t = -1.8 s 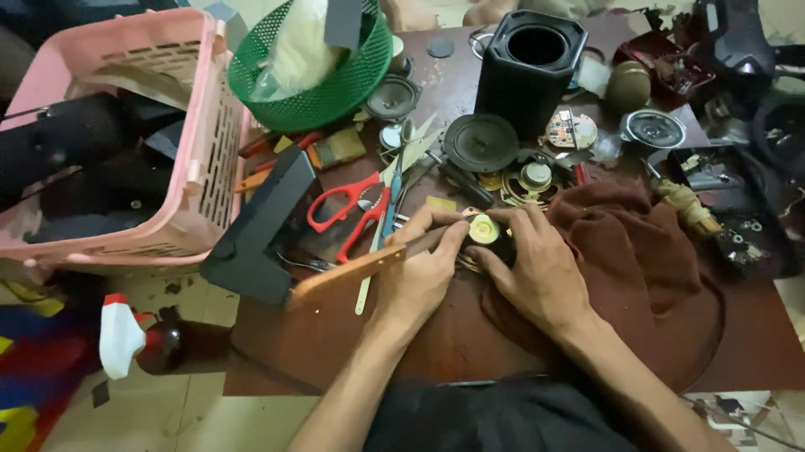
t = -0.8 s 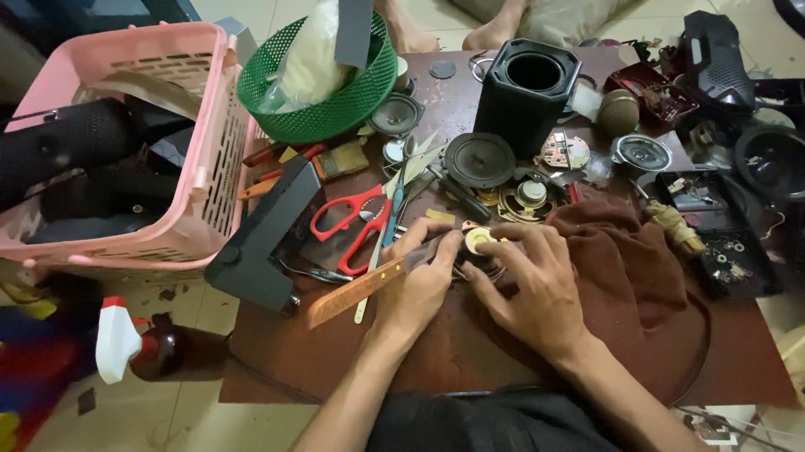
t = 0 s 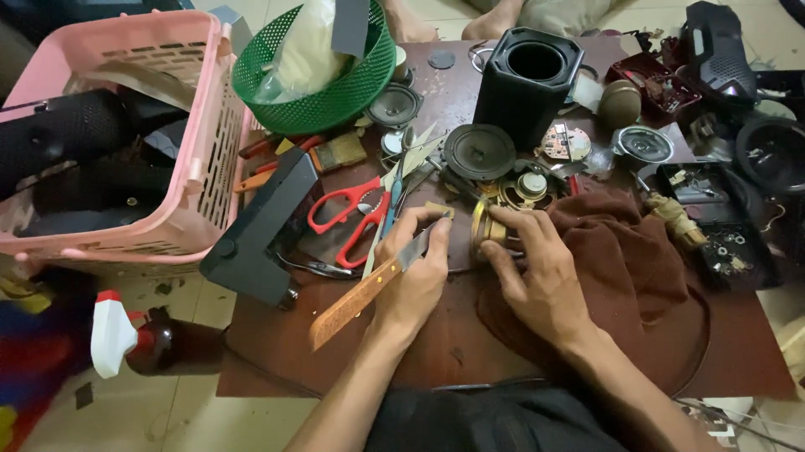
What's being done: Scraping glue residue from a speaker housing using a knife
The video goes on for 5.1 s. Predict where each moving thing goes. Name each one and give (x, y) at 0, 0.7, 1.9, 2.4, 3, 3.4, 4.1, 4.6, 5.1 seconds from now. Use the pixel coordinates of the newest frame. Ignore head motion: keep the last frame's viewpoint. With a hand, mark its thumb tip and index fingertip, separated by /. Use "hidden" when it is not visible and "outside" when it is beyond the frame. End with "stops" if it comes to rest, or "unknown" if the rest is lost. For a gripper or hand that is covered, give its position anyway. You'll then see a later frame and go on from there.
wooden-handled knife: (384, 275) (378, 274) (398, 288) (407, 302) (410, 292) (405, 292) (411, 290) stops
left hand: (442, 221)/(444, 218) (445, 220)/(445, 220) (460, 230)/(460, 230) (468, 249)/(471, 248) (460, 245)/(459, 246) (462, 248)/(462, 246) stops
right hand: (483, 243)/(494, 207) (474, 268)/(484, 227) (475, 251)/(521, 186) (475, 259)/(515, 187) (479, 258)/(509, 186) (480, 260)/(511, 183) (482, 257)/(509, 180) (484, 261)/(505, 185) (483, 261)/(504, 184)

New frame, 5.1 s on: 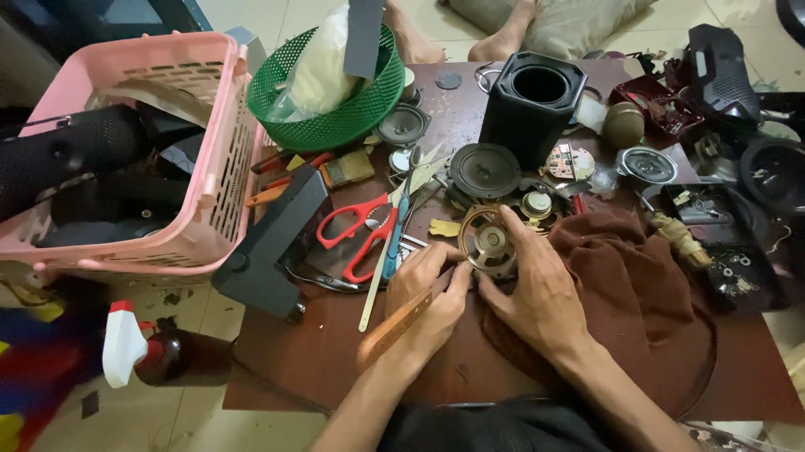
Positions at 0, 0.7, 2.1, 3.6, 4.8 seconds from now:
wooden-handled knife: (416, 304) (411, 303) (445, 350) (373, 300) (375, 289)
left hand: (467, 267)/(464, 264) (467, 266)/(461, 263) (460, 279)/(494, 270) (445, 276)/(459, 260) (451, 266)/(455, 263)
right hand: (483, 278)/(503, 203) (479, 283)/(501, 208) (500, 261)/(482, 246) (487, 275)/(517, 201) (481, 280)/(513, 206)

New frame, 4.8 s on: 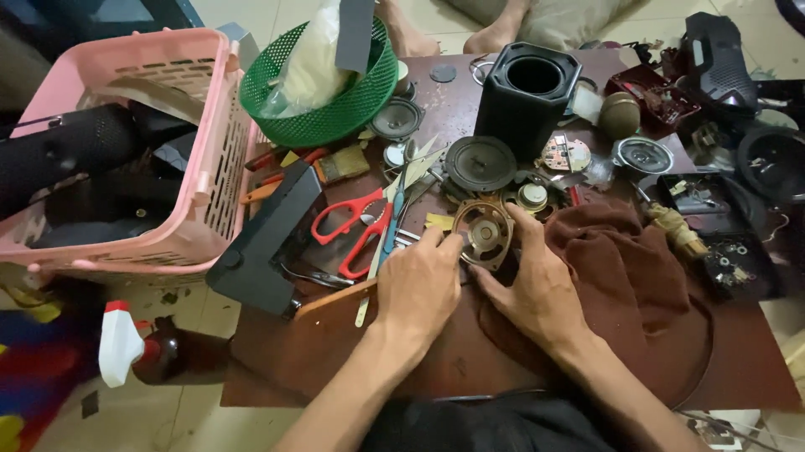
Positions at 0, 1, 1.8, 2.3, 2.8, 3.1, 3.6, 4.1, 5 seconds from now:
wooden-handled knife: (371, 285) (375, 288) (375, 294) (356, 295) (366, 279) (373, 281) (375, 285) (375, 285) (369, 298)
left hand: (447, 262)/(451, 258) (451, 262)/(458, 258) (446, 263)/(456, 263) (436, 252)/(432, 249) (452, 248)/(447, 246) (449, 252)/(451, 248) (451, 254)/(457, 252) (446, 252)/(454, 249) (450, 265)/(463, 260)
right hand: (476, 274)/(508, 200) (470, 268)/(495, 196) (476, 270)/(497, 198) (476, 265)/(519, 187) (473, 267)/(511, 195) stops

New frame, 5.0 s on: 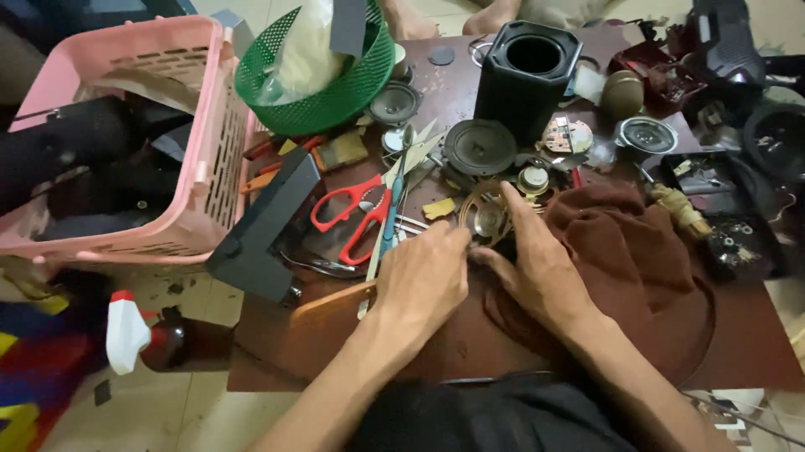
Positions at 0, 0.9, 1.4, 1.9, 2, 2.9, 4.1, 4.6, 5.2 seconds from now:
small brass-coloured speaker housing: (485, 216) (486, 218) (488, 221) (489, 221) (489, 221) (486, 222) (486, 217) (480, 232) (483, 235)
left hand: (450, 254)/(463, 249) (454, 257)/(462, 255) (439, 254)/(448, 254) (439, 256)/(451, 256) (445, 256)/(455, 255) (443, 248)/(454, 246) (452, 250)/(457, 252) (440, 243)/(445, 241) (441, 259)/(446, 257)
right hand: (477, 256)/(506, 180) (476, 258)/(504, 181) (475, 262)/(508, 183) (479, 265)/(508, 184) (479, 263)/(510, 183) (478, 264)/(507, 185) (480, 255)/(506, 202) (466, 277)/(496, 187) (470, 273)/(498, 195)

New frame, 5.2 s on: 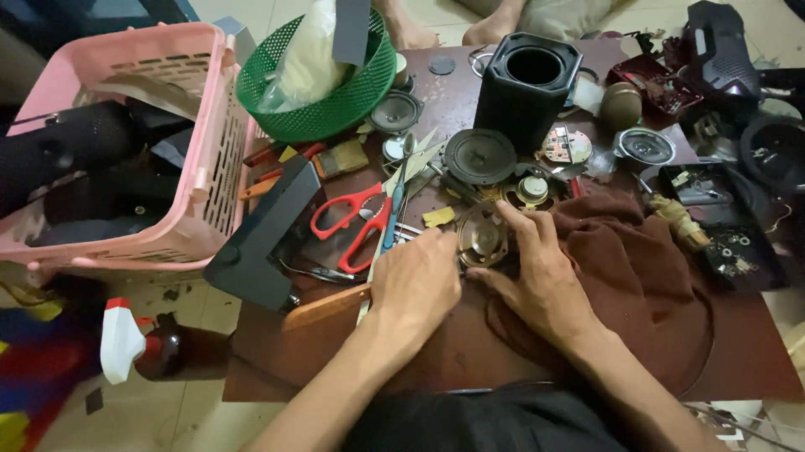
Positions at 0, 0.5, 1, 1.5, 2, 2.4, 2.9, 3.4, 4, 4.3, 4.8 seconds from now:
wooden-handled knife: (366, 291) (366, 292) (366, 296) (369, 281) (362, 287) (359, 288) (355, 283) (431, 327) (423, 283) (426, 288) (366, 280)
left hand: (441, 261)/(446, 259) (444, 265)/(452, 264) (451, 267)/(458, 268) (445, 258)/(451, 256) (442, 258)/(452, 261) (444, 261)/(452, 259) (444, 263)/(449, 265) (446, 264)/(467, 248) (433, 238)/(447, 205) (440, 248)/(451, 211) (439, 233)/(443, 227)
right hand: (470, 275)/(498, 197) (472, 275)/(499, 199) (474, 279)/(501, 204) (470, 285)/(506, 200) (496, 271)/(511, 186) (498, 266)/(514, 193) (502, 267)/(514, 198) (498, 275)/(513, 191) (473, 270)/(516, 185) (469, 270)/(512, 184) (469, 270)/(522, 185)

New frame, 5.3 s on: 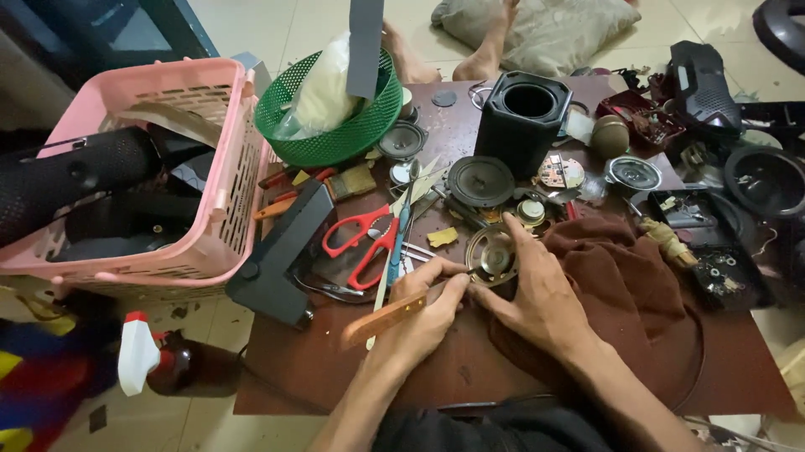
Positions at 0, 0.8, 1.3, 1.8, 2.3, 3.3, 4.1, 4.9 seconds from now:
wooden-handled knife: (415, 303) (405, 273) (403, 259) (399, 268) (390, 268) (469, 305) (467, 293) (485, 291)

